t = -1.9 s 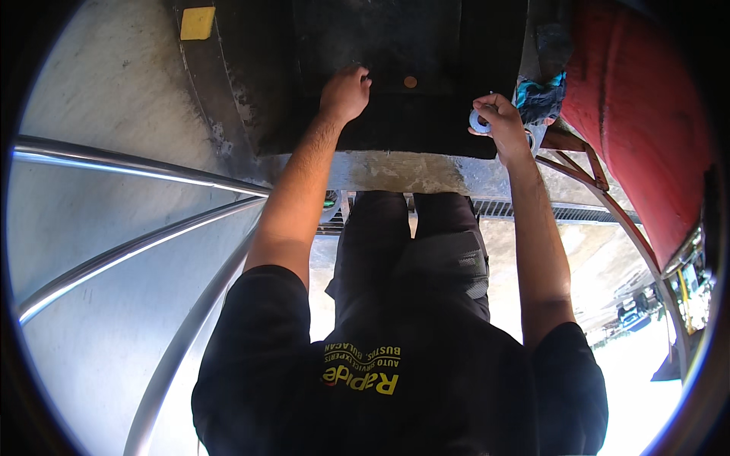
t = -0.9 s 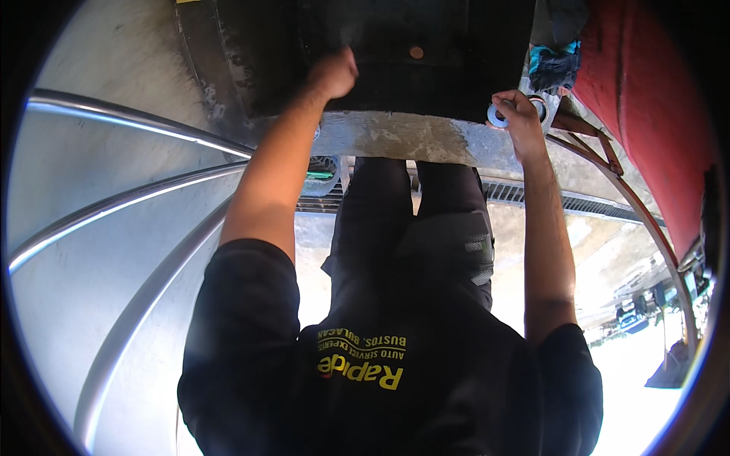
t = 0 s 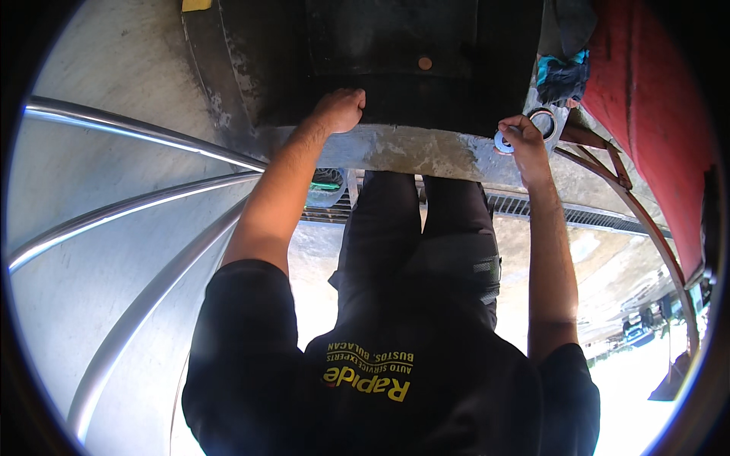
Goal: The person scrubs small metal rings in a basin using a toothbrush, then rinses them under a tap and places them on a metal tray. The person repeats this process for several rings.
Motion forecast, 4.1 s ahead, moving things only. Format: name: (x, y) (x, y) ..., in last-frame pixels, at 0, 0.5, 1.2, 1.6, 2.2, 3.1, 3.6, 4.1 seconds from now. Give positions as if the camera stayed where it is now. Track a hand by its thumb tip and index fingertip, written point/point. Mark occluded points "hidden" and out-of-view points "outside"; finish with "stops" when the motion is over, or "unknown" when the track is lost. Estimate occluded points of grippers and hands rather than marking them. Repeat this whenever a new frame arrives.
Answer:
small tapered roller bearing: hidden hidden hidden (344, 107) (332, 48) hidden hidden hidden
left hand: (355, 90)/(355, 87) (356, 99)/(355, 94) (354, 108)/(352, 97) (350, 110)/(346, 100) (299, 37)/(322, 29) unknown

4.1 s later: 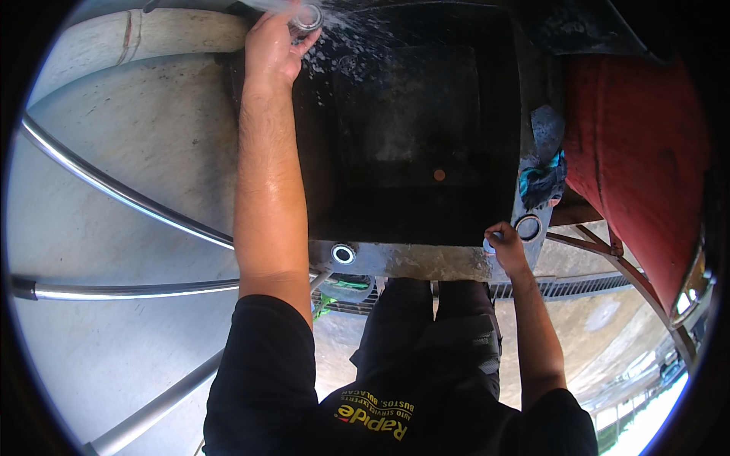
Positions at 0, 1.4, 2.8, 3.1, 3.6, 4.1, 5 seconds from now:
small tapered roller bearing: (306, 18) (293, 19) hidden (387, 190) (358, 195) (370, 234) (360, 230)
flat metal washer: (489, 244) (488, 243) (489, 241) (491, 246) (489, 247) (483, 250) (481, 260)
left hand: (292, 5)/outside (280, 12)/outside (294, 18)/(286, 8) (379, 203)/(382, 195) (358, 202)/(359, 192) (376, 240)/(377, 228) (371, 248)/(375, 230)
right hand: (486, 233)/(488, 232) (484, 233)/(487, 231) (483, 233)/(485, 231) (486, 236)/(488, 234) (483, 238)/(485, 236) (477, 240)/(479, 239) (476, 252)/(478, 250)

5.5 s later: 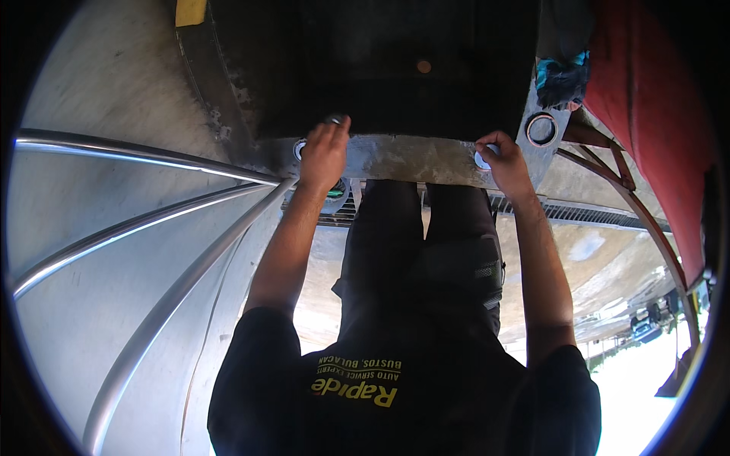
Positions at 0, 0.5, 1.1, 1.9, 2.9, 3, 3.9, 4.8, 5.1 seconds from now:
small tapered roller bearing: (335, 121) (292, 69) outside hidden hidden hidden hidden hidden hidden
left hand: (346, 133)/(345, 113) (302, 71)/(295, 55) outside unknown
right hand: (478, 146)/(481, 144) (481, 139)/(483, 137) (482, 142)/(484, 140) (481, 140)/(484, 137) outside outside unknown

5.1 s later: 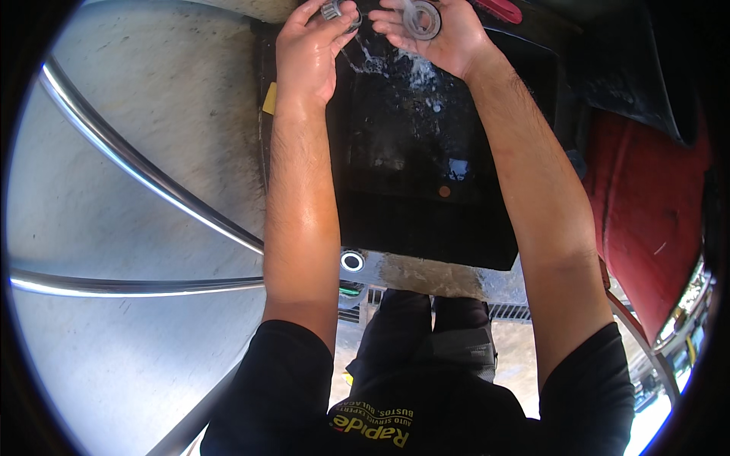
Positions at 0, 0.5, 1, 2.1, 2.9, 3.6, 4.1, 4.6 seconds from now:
small tapered roller bearing: (340, 14) hidden hidden (352, 21) (376, 15) (369, 6) (403, 20) (376, 19)
flat metal washer: (422, 21) (417, 18) (412, 15) hidden (557, 225) stops
left hand: (345, 11)/outside (408, 15)/(409, 20) (406, 2)/(410, 7) outside outside outside (387, 2)/outside outside
right hand: outside/(384, 1) (414, 8)/(409, 3) outside/(414, 12) outside/(366, 7) (554, 218)/(564, 216) (570, 221)/(580, 218) (509, 107)/(507, 96) (385, 5)/(374, 7)

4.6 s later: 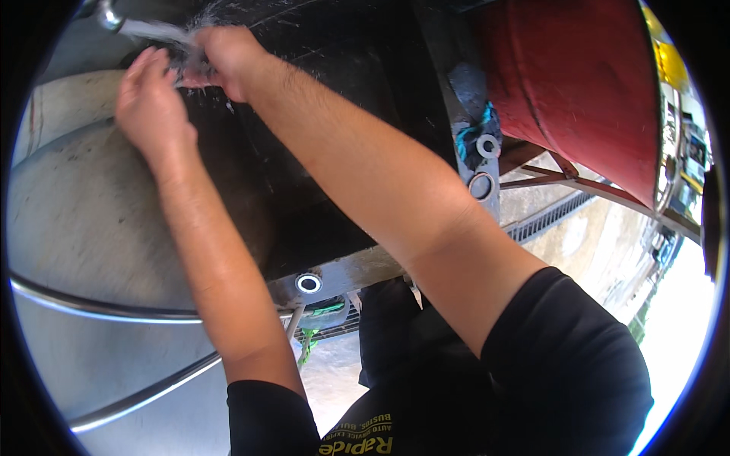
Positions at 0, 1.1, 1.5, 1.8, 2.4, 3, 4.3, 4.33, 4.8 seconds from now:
small tapered roller bearing: (195, 59) (486, 220) stops
large tapered roller bearing: (308, 283) (307, 281) (302, 272) (282, 153) (241, 57) (234, 52) (300, 263) (303, 266) (293, 273)
left hand: (164, 49)/(160, 44) (322, 286)/(312, 280) (313, 267)/(307, 269) (261, 136)/(270, 138) (221, 47)/(232, 43) (213, 50)/(201, 37) (322, 271)/(310, 269) (324, 272)/(312, 271) (314, 275)/(303, 277)
right hand: (199, 41)/(194, 49) (484, 220)/(482, 206) (484, 219)/(486, 203) (479, 210)/(479, 195) (297, 65)/(298, 46) (233, 21)/(230, 26) (301, 65)/(303, 77) (301, 65)/(303, 77) (325, 73)/(326, 80)

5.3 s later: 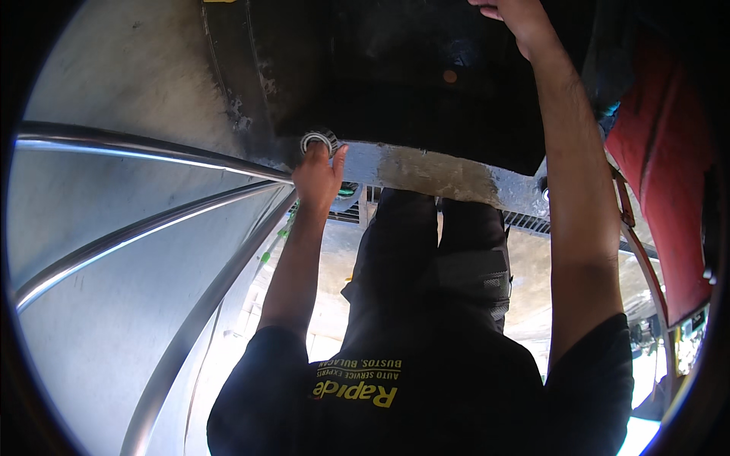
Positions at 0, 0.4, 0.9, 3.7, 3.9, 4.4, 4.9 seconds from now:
large tapered roller bearing: (319, 144) (328, 145) (327, 146) (301, 119) (323, 74) outside hidden
left hand: (344, 153)/(329, 150) (341, 156)/(328, 153) (344, 154)/(329, 148) (276, 119)/(296, 127) (288, 78)/(307, 93) outside unknown
right hand: outside outside outside/(480, 4) unknown

